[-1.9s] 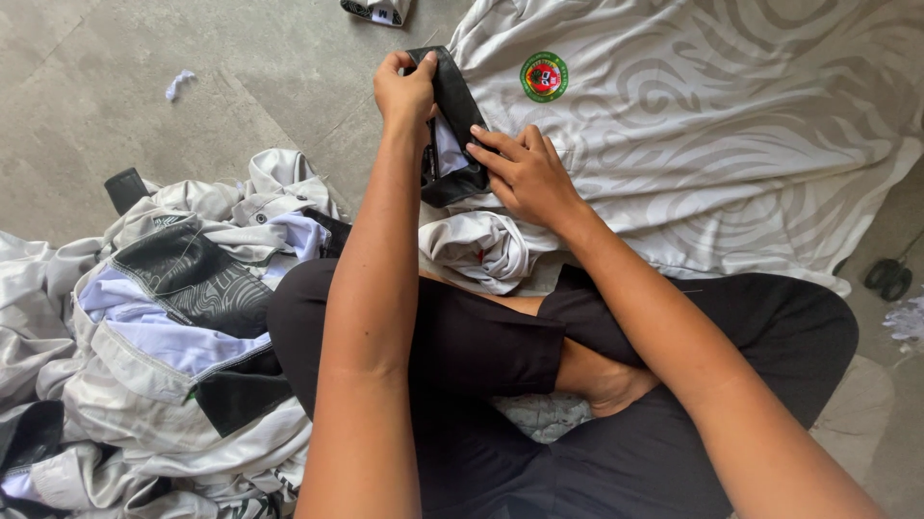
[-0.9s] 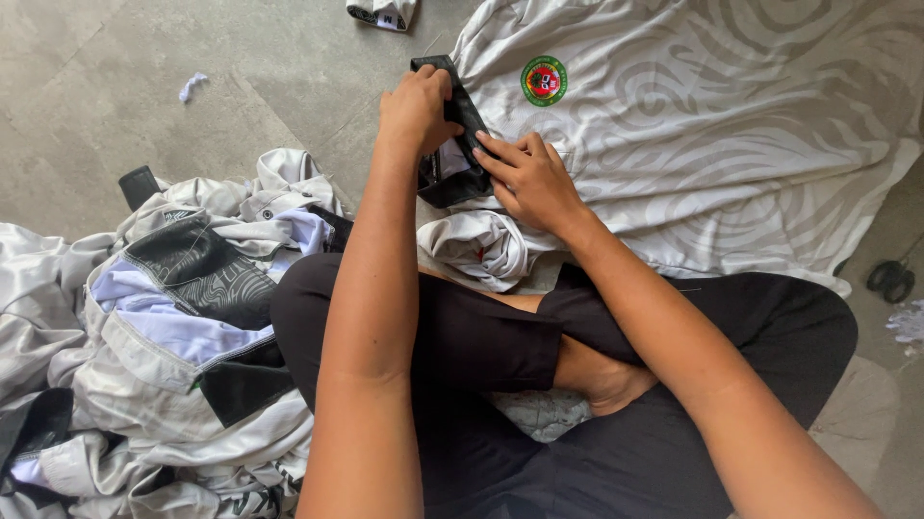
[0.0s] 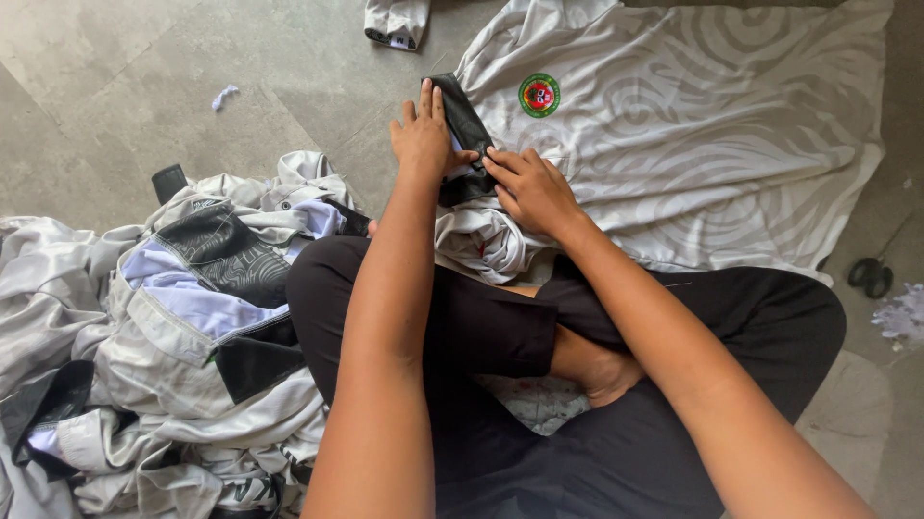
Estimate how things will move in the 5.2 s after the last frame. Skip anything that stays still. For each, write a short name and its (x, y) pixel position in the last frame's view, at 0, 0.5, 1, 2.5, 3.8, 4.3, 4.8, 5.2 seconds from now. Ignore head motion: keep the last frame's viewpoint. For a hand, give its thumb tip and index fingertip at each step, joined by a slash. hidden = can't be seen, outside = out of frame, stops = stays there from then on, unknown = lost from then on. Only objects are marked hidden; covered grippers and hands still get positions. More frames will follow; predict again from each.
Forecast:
left hand: (476, 156)/(433, 88) (480, 174)/(438, 98) (478, 168)/(437, 96) (469, 166)/(428, 81) (460, 158)/(428, 81) (475, 173)/(427, 83) (487, 146)/(460, 91) (469, 143)/(439, 83)
right hand: (498, 189)/(483, 160) (507, 201)/(489, 170) (501, 177)/(489, 163) (500, 170)/(474, 152) (485, 162)/(458, 143) (510, 190)/(481, 167) stops

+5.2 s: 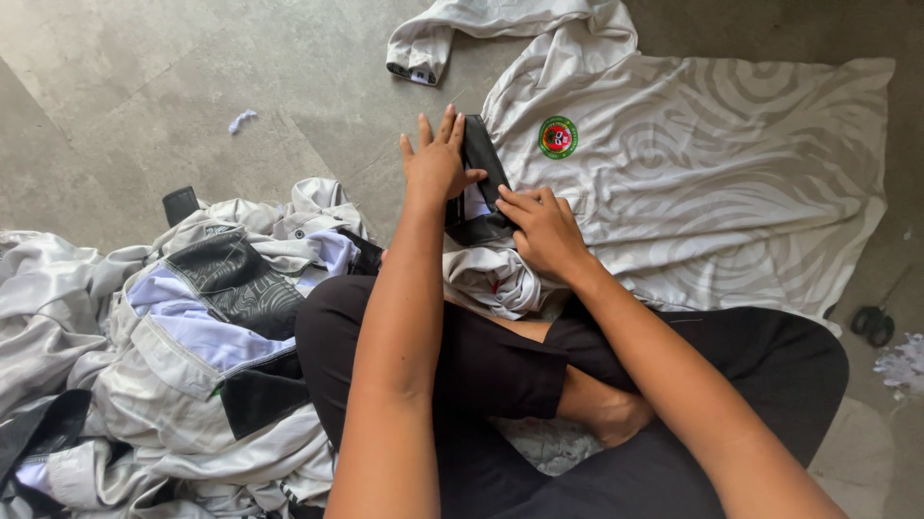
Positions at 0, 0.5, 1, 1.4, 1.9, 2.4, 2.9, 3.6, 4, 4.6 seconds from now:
left hand: (485, 179)/(458, 118) (475, 179)/(451, 110) (473, 175)/(453, 114) (477, 185)/(452, 113) (483, 206)/(449, 112) (483, 205)/(450, 112) (479, 204)/(449, 113) (480, 204)/(454, 115) (485, 211)/(452, 116) (474, 159)/(456, 118)
right hand: (523, 232)/(498, 204) (501, 175)/(479, 146) (492, 178)/(466, 146) (523, 224)/(490, 198) (522, 231)/(489, 210) (477, 178)/(465, 128) (482, 199)/(470, 143) (497, 195)/(472, 171) (530, 228)/(490, 208) (523, 230)/(496, 212)

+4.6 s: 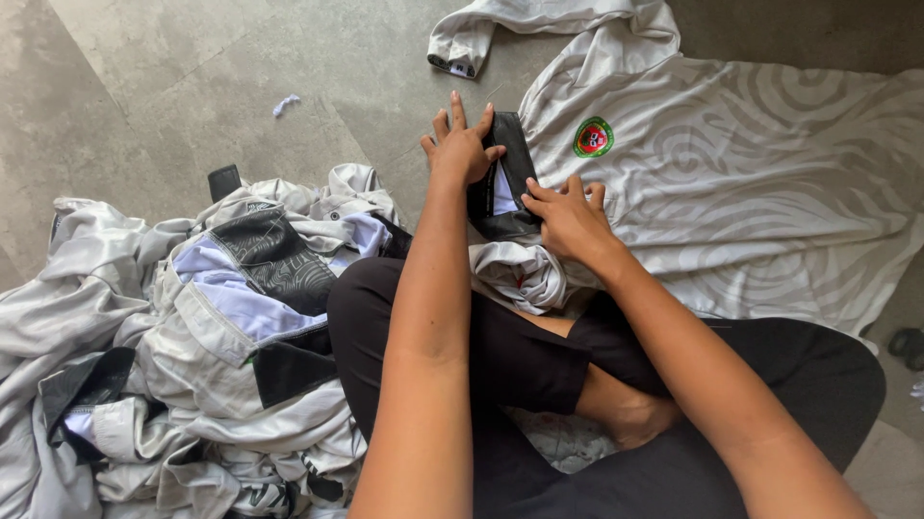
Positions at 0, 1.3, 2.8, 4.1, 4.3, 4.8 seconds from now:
left hand: (505, 150)/(490, 109) (503, 150)/(490, 109) (526, 145)/(529, 114) (533, 184)/(517, 110) (532, 184)/(515, 110) (538, 193)/(522, 116)
right hand: (549, 223)/(524, 203) (542, 230)/(519, 204) (559, 169)/(541, 125) (535, 175)/(520, 138) (542, 178)/(522, 147) (573, 223)/(546, 197)

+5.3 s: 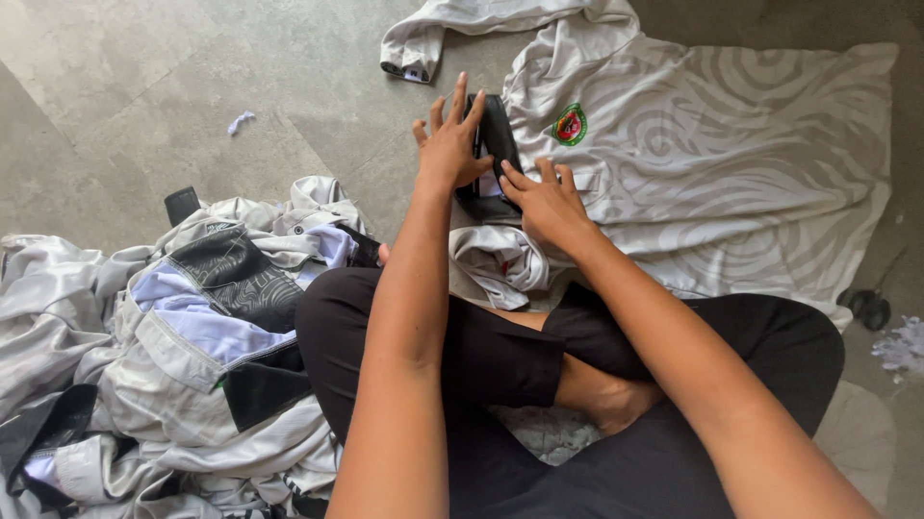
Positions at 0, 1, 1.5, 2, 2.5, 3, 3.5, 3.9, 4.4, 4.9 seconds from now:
left hand: (489, 161)/(483, 94) (500, 182)/(473, 102) (494, 185)/(464, 98) (499, 191)/(464, 100) (490, 138)/(477, 90) (492, 187)/(474, 94) (492, 193)/(475, 96) (477, 127)/(468, 102) (466, 127)/(465, 96) (496, 143)/(463, 95)
right hand: (535, 207)/(501, 180) (511, 159)/(493, 135) (492, 142)/(474, 106) (523, 198)/(494, 171) (515, 191)/(493, 179) (492, 179)/(484, 127) (538, 221)/(505, 191) (513, 197)/(506, 194) (500, 175)/(475, 138) (529, 225)/(499, 189)

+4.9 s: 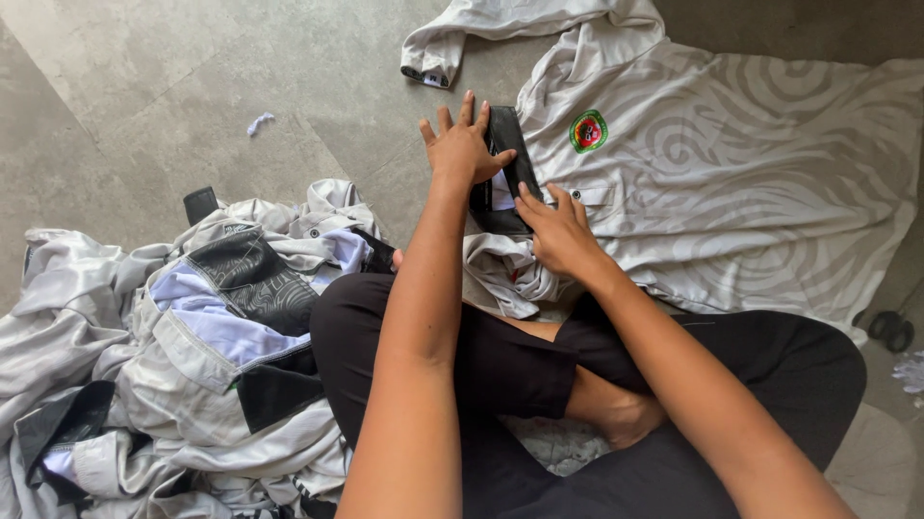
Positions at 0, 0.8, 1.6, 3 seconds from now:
light grey swirl-patterned shirt with black collar and round badge: (686, 180) (683, 177) (692, 184) (711, 184)
left hand: (515, 153)/(483, 103) (487, 138)/(483, 105) (491, 158)/(485, 109) (538, 162)/(523, 162)
right hand: (545, 235)/(516, 198) (508, 166)/(492, 125) (513, 237)/(520, 194) (566, 222)/(576, 208)

